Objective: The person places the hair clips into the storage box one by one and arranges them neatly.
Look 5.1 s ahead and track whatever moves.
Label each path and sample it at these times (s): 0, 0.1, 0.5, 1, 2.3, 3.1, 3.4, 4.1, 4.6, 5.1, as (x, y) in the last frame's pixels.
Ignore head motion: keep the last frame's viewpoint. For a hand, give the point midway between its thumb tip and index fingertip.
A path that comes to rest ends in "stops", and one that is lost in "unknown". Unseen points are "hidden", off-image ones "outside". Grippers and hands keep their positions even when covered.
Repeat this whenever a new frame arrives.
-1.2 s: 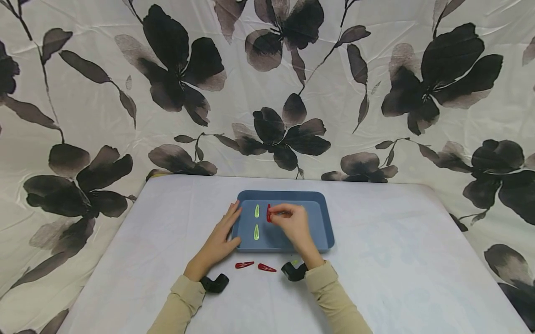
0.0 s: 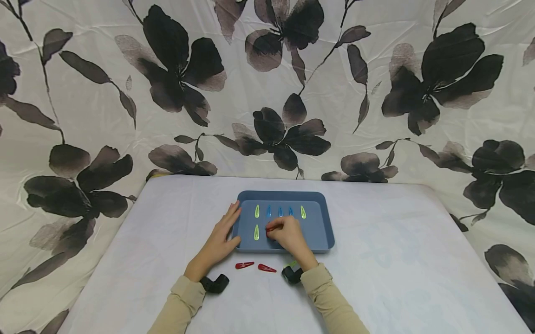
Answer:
lime green hair clip: (292, 264) (292, 264) (292, 264) (292, 264) (292, 264) (292, 264) (292, 264) (288, 267) (288, 276) hidden
right hand: (259, 230) (259, 230) (260, 229) (259, 227) (260, 226) (278, 232) (286, 247) (284, 268) (282, 279) (284, 287)

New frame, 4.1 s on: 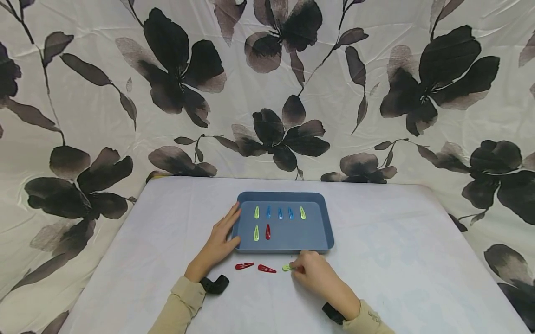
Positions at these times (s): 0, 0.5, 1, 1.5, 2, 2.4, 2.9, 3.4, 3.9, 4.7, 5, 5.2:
lime green hair clip: (288, 267) (288, 276) hidden hidden hidden hidden hidden (277, 245) (279, 224) (280, 230) stops
right hand: (284, 268) (281, 279) (284, 287) (289, 281) (290, 277) (283, 278) (274, 271) (270, 244) (272, 222) (274, 226) stops

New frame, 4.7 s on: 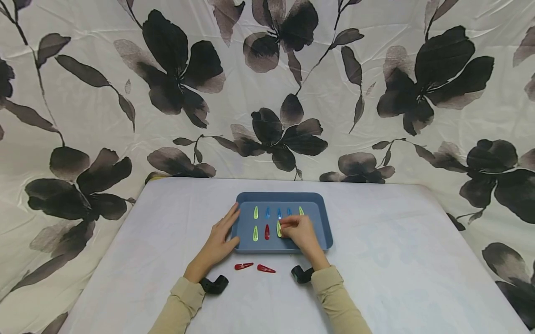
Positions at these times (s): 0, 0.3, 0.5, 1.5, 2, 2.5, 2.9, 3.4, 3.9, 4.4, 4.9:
right hand: (272, 225) (273, 227) (273, 228) (271, 227) (270, 228) (271, 227) (272, 219) (262, 237) (257, 264) (260, 269) (262, 275)

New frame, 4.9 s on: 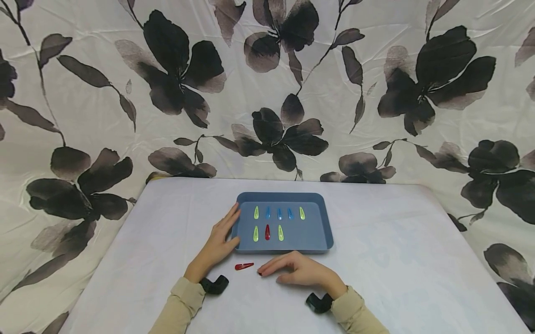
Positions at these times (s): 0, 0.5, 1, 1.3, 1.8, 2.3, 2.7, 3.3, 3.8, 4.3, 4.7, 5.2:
red hair clip: (261, 274) (266, 278) (275, 277) (276, 279) (276, 280) (275, 289) (273, 283) (271, 274) (274, 255) (282, 238) (289, 229) (294, 231)
right hand: (262, 275) (264, 278) (265, 276) (266, 275) (266, 279) (265, 286) (264, 286) (267, 282) (268, 262) (276, 243) (280, 231) (285, 228)

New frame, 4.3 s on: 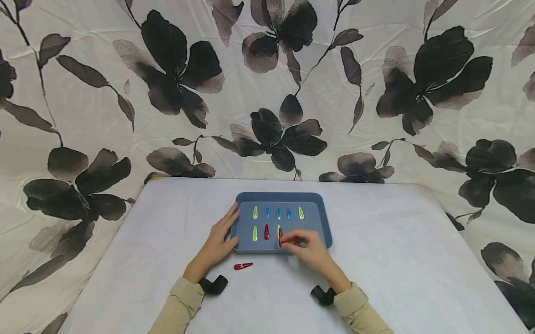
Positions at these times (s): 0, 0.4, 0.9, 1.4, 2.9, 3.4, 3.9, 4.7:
red hair clip: (281, 238) (288, 229) (293, 231) stops
right hand: (274, 243) (279, 230) (284, 228) (284, 229) (282, 228) (283, 224) (273, 224) (238, 246)

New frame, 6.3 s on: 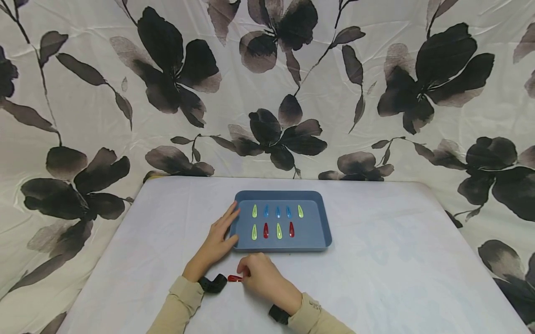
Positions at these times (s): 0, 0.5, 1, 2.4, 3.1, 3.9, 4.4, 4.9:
red hair clip: (236, 278) (236, 279) (237, 279) (247, 266) (270, 237) (298, 218) (304, 227) (303, 229)
right hand: (235, 274) (237, 278) (236, 277) (238, 261) (262, 233) (290, 215) (295, 223) (294, 227)

